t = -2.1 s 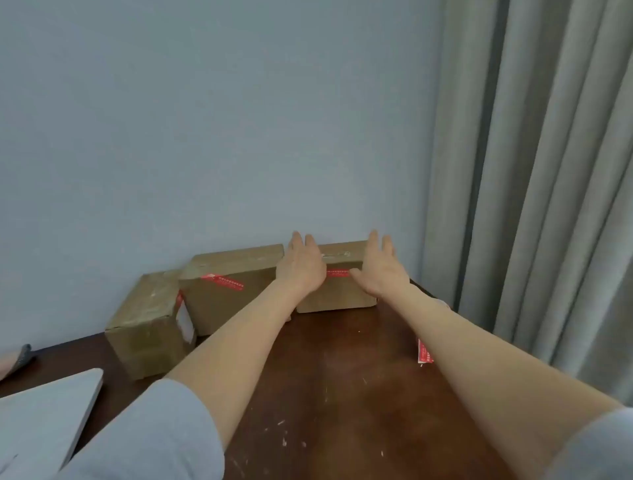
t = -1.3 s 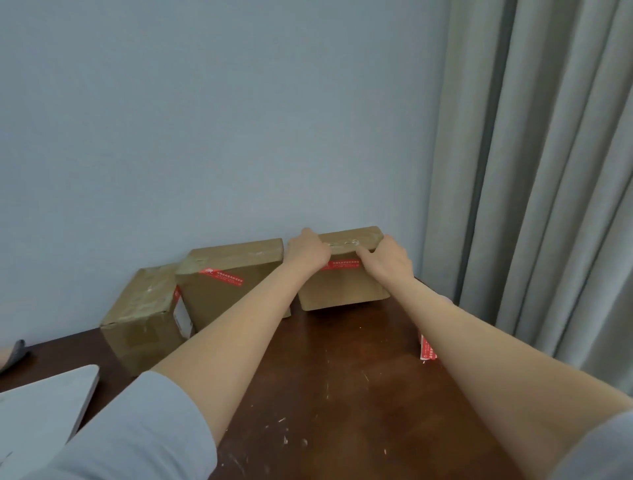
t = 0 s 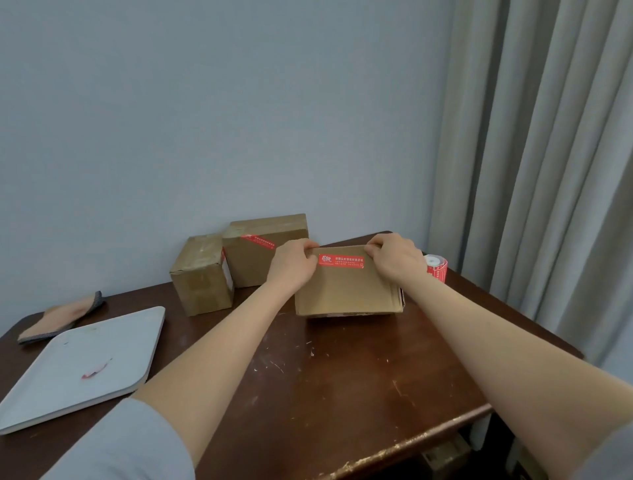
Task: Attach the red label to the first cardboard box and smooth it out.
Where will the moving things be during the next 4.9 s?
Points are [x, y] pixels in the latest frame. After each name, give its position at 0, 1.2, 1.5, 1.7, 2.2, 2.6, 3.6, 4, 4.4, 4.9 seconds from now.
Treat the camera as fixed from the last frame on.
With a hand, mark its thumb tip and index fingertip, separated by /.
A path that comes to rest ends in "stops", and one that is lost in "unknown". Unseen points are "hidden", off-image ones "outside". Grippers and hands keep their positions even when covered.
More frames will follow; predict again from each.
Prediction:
left hand: [310, 251]/[317, 240] [318, 253]/[318, 251] [318, 253]/[318, 251] [315, 253]/[317, 249] [320, 253]/[319, 252] [319, 252]/[317, 255] [329, 255]/[325, 258] [321, 254]/[320, 251] [327, 253]/[323, 256] [329, 255]/[327, 260]

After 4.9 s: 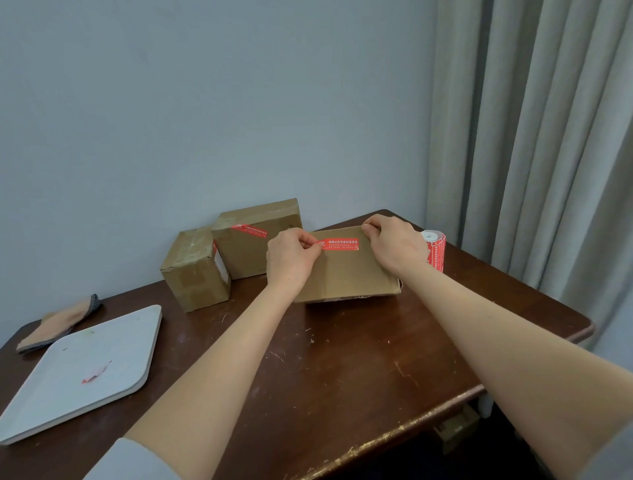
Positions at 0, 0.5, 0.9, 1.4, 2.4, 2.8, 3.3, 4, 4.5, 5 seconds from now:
red label with white print: [338, 244] [340, 244] [339, 244] [340, 244] [339, 245] [341, 246] [340, 247] [340, 247] [330, 247] [303, 224]
left hand: [320, 239]/[319, 244] [323, 237]/[318, 239] [324, 237]/[322, 245] [324, 237]/[323, 246] [327, 238]/[317, 233] [327, 238]/[324, 241] [327, 239]/[322, 240] [327, 240]/[323, 241] [323, 238]/[318, 239] [305, 226]/[298, 227]

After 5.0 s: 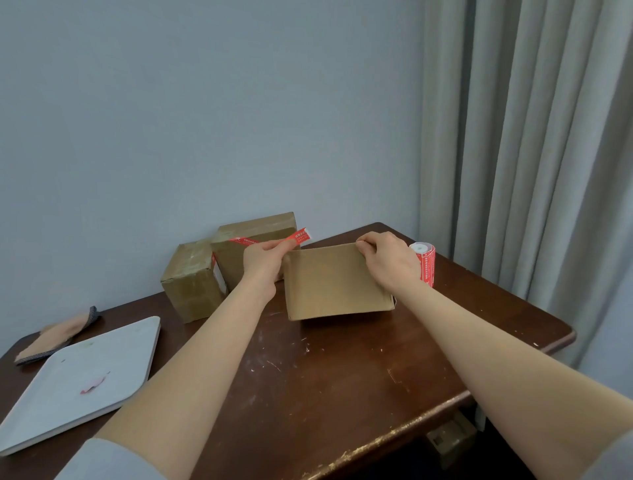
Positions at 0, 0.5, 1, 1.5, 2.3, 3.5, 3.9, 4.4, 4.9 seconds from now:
brown cardboard box with white shipping labels: [337, 281] [340, 294] stops
red label with white print: [299, 237] [302, 249] [313, 231] [329, 232] [329, 235] [329, 267] stops
left hand: [300, 238]/[294, 239] [304, 251]/[299, 254] [307, 224]/[304, 232] [320, 223]/[315, 227] [315, 229]/[311, 228] [315, 260]/[311, 261] [313, 263]/[310, 262] [313, 266]/[300, 263] [321, 266]/[327, 254]
right hand: [363, 238]/[359, 247] [368, 254]/[366, 249] [351, 213]/[358, 229] [342, 232]/[346, 238] [343, 235]/[346, 238] [344, 259]/[359, 263] [345, 261]/[360, 260] [344, 264]/[364, 257] [342, 258]/[334, 253]

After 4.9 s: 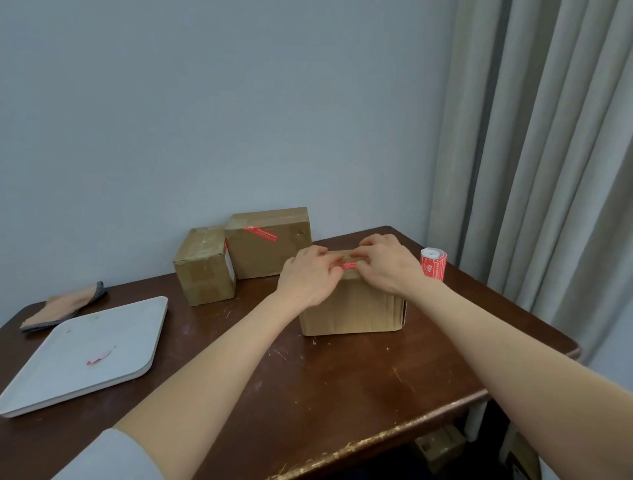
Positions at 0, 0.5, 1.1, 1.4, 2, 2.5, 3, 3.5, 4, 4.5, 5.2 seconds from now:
brown cardboard box with white shipping labels: [352, 294] [352, 288] [353, 288] [353, 289] [353, 288] [354, 289] [354, 287] [353, 287] [355, 286] [354, 287] [345, 260]
left hand: [336, 262]/[341, 251] [341, 278]/[338, 252] [345, 282]/[344, 253] [343, 280]/[337, 253] [342, 278]/[345, 250] [340, 277]/[337, 255] [348, 274]/[347, 252] [349, 272]/[352, 259] [348, 273]/[335, 256] [333, 277]/[315, 246] [311, 234]/[303, 233]
right hand: [357, 256]/[348, 251] [347, 282]/[346, 256] [344, 283]/[350, 256] [344, 285]/[357, 259] [346, 280]/[348, 253] [347, 283]/[358, 264] [349, 278]/[349, 255] [346, 280]/[350, 259] [345, 282]/[362, 258] [358, 279]/[372, 242] [382, 226]/[388, 243]

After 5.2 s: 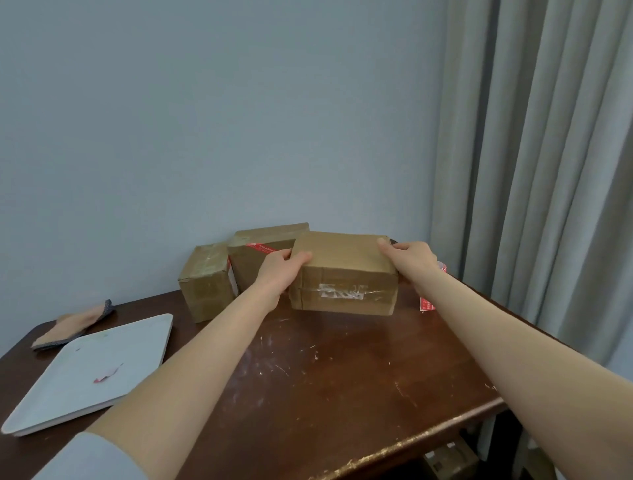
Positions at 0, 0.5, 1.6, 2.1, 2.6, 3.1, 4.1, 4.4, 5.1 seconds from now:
brown cardboard box with white shipping labels: [344, 274] [346, 299] [340, 295] [341, 299] [349, 299] [360, 299] [351, 284] [351, 284] [344, 259]
left hand: [310, 250]/[303, 249] [315, 277]/[307, 281] [301, 267]/[301, 268] [363, 296]/[344, 245] [357, 301]/[371, 268] [338, 296]/[349, 271] [321, 289]/[324, 284] [328, 291]/[318, 272] [327, 229]/[324, 217]
right hand: [379, 240]/[386, 257] [381, 273]/[385, 283] [377, 262]/[378, 270] [352, 274]/[379, 251] [375, 264]/[381, 253] [372, 269]/[372, 270] [345, 266]/[346, 275] [340, 279]/[342, 268] [348, 220]/[342, 225]

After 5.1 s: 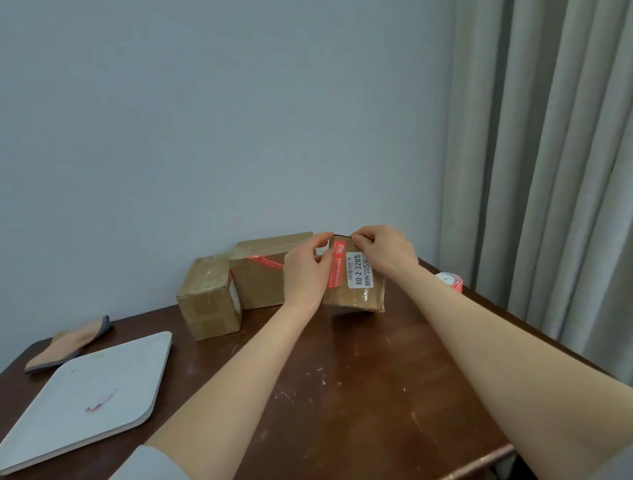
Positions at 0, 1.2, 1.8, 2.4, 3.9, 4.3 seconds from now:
left hand: [333, 243]/[330, 229] [338, 236]/[336, 230] [323, 241]/[325, 240] stops

